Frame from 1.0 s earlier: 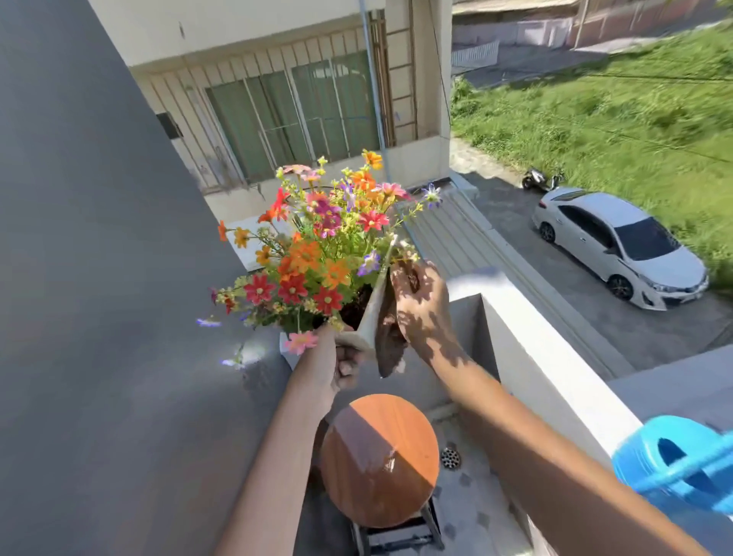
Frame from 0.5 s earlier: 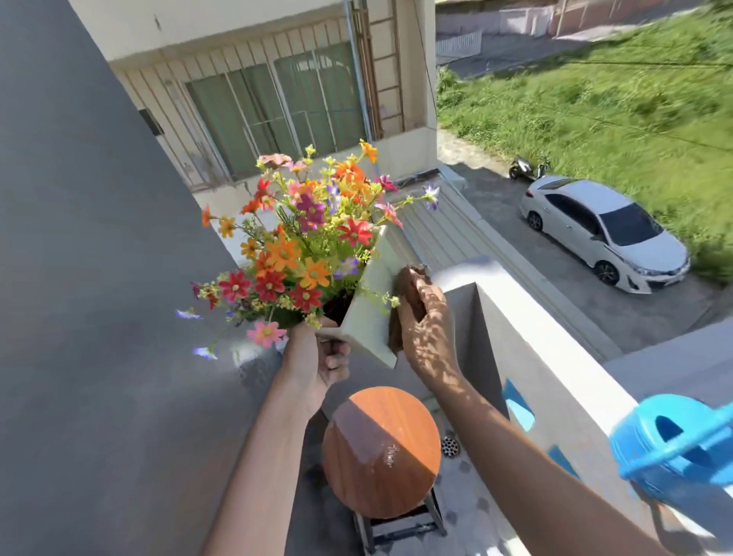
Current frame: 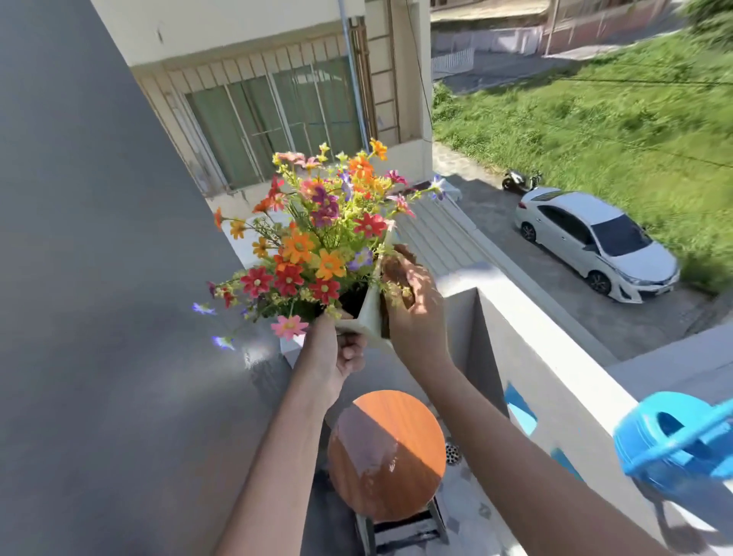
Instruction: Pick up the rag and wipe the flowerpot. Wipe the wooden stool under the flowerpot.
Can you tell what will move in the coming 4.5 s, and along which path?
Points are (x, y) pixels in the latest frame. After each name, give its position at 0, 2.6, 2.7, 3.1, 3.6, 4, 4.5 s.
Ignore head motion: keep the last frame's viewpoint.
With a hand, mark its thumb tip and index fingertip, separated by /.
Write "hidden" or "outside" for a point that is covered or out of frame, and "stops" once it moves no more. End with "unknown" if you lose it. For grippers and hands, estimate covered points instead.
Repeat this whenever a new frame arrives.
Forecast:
white flowerpot with colorful flowers: (318, 264) (306, 326) (305, 324) (307, 324) (303, 324) (305, 326) (307, 328)
brown rag: (394, 281) hidden (392, 426) (353, 460) (358, 464) (350, 402) (334, 473)
left hand: (343, 326)/(351, 329) (313, 363)/(319, 359) (312, 359)/(318, 356) (313, 355)/(318, 353) (310, 352)/(316, 350) (309, 352)/(316, 348) (314, 358)/(320, 355)

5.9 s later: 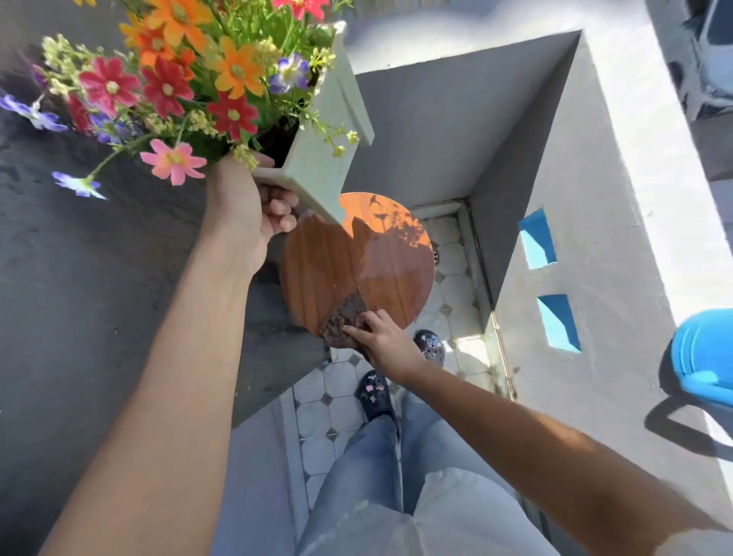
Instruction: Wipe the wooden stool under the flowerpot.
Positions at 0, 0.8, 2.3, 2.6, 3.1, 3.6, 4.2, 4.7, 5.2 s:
white flowerpot with colorful flowers: (246, 92) (227, 96) (203, 37) (214, 34) (221, 50) (234, 94) (302, 207) (315, 245) (330, 247)
brown rag: (344, 321) (331, 280) (342, 234) (296, 312) (285, 260) (350, 254) (408, 260) (434, 298) (455, 318)
left hand: (259, 175)/(274, 172) (251, 178)/(260, 173) (231, 122)/(241, 112) (241, 118)/(251, 113) (247, 125)/(258, 121) (256, 184)/(269, 177) (300, 279)/(321, 276) (336, 306)/(360, 309) (371, 295)/(393, 295)
right hand: (362, 346)/(348, 326) (347, 305)/(336, 287) (361, 258)/(346, 234) (314, 314)/(287, 301) (303, 279)/(281, 252) (369, 273)/(355, 249) (419, 292)/(411, 276) (449, 326)/(444, 305) (461, 347)/(468, 328)

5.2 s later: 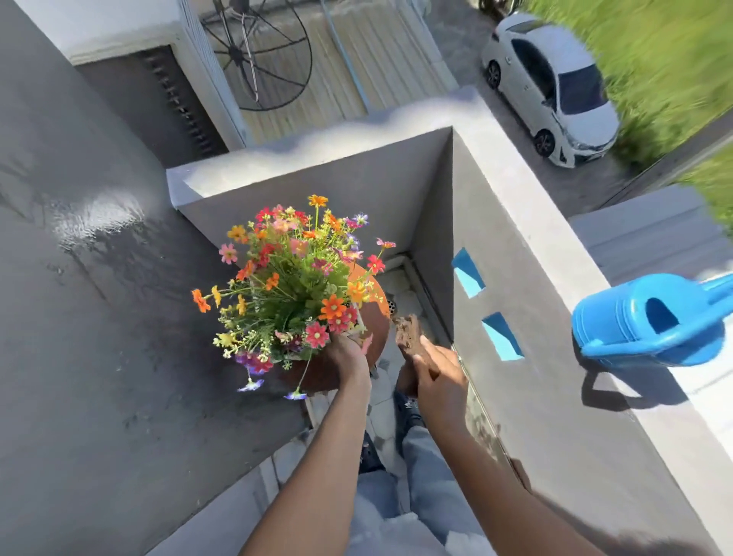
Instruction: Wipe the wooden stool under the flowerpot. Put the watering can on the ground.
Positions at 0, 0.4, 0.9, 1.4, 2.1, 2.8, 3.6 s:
white flowerpot with colorful flowers: (298, 296) (308, 299) (314, 306) (314, 306) (314, 306) (314, 306) hidden
brown rag: (409, 338) (442, 342) outside outside (656, 372) (457, 358) (422, 346)
blue watering can: (647, 321) (647, 321) (647, 321) (653, 314) (504, 344) (410, 335) (410, 323)
left hand: (338, 334)/(356, 330) (352, 338)/(357, 341) (688, 322)/(695, 330) outside (540, 311)/(542, 354) (417, 332)/(416, 342) (401, 318)/(416, 330)
right hand: (419, 361)/(421, 345) (457, 356)/(453, 334) outside outside (689, 357)/(673, 337) (459, 355)/(461, 348) (428, 342)/(425, 336)

